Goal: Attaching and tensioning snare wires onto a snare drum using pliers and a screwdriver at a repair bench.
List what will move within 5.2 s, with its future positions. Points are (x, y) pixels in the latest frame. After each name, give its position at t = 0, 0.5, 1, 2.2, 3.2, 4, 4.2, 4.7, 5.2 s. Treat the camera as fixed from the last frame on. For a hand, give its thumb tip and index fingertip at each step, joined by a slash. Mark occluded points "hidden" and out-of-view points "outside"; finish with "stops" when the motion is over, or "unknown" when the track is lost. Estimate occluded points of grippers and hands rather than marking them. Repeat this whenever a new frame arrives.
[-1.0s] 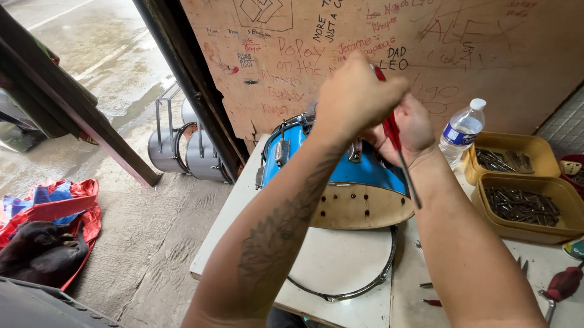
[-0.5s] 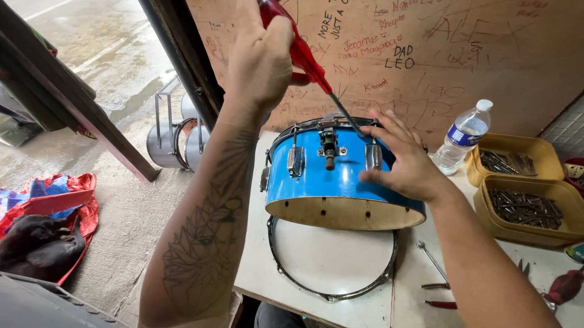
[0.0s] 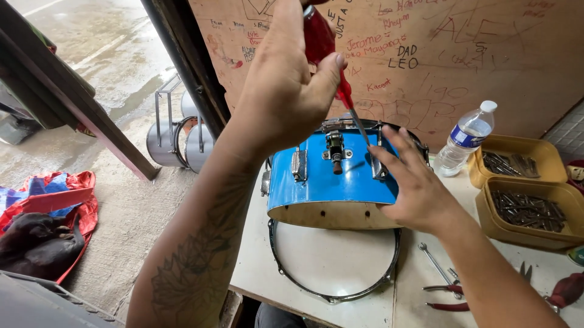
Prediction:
long red-handled screwdriver: (343, 89) (332, 92) (335, 92) (342, 85) (362, 120) (363, 89) (364, 89) (363, 92) (358, 87)
blue snare drum: (341, 177) (344, 177) (346, 177) (348, 176) (347, 175) (348, 174) (348, 175) (350, 176) (358, 179)
left hand: (338, 55)/(331, 17) (338, 73)/(334, 20) (341, 74)/(337, 19) (352, 75)/(357, 19) (409, 16)/(385, 67) (393, 46)/(361, 59) (390, 54)/(364, 54) (395, 65)/(366, 47) (399, 59)/(360, 58)
right hand: (377, 203)/(370, 144) (372, 197)/(376, 149) (372, 198)/(376, 148) (375, 197)/(377, 148) (379, 195)/(376, 148) (352, 158)/(335, 149) (349, 159)/(333, 150) (341, 161)/(328, 156) (371, 252)/(362, 244)

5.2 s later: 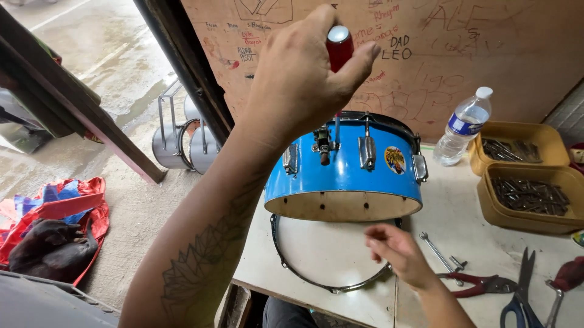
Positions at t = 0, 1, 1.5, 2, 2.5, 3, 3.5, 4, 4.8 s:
long red-handled screwdriver: (339, 77) (305, 84) (238, 129) (219, 257) (252, 263) (268, 248) (306, 252) (295, 248) (277, 248)
blue snare drum: (344, 168) (335, 168) (330, 207) (321, 210) (324, 199) (358, 204) (380, 219) (368, 216) (368, 217)
red-handled pliers: (480, 285) (480, 285) (480, 285) (480, 285) (480, 285) (480, 285) (480, 285) (480, 285) (465, 285)
left hand: (376, 47)/(339, 49) (328, 39)/(303, 65) (233, 71)/(216, 100) (241, 255)/(227, 250) (266, 254)/(257, 250) (286, 242)/(280, 259) (320, 249)/(309, 268) (309, 246)/(298, 267) (291, 237)/(281, 262)
right hand: (370, 242)/(362, 235) (409, 176)/(408, 174) (406, 155)/(401, 143) (392, 157)/(383, 143) (393, 187)/(417, 177) (444, 196)/(439, 190) (449, 194)/(443, 190) (433, 190)/(434, 177) (472, 286)/(467, 278)

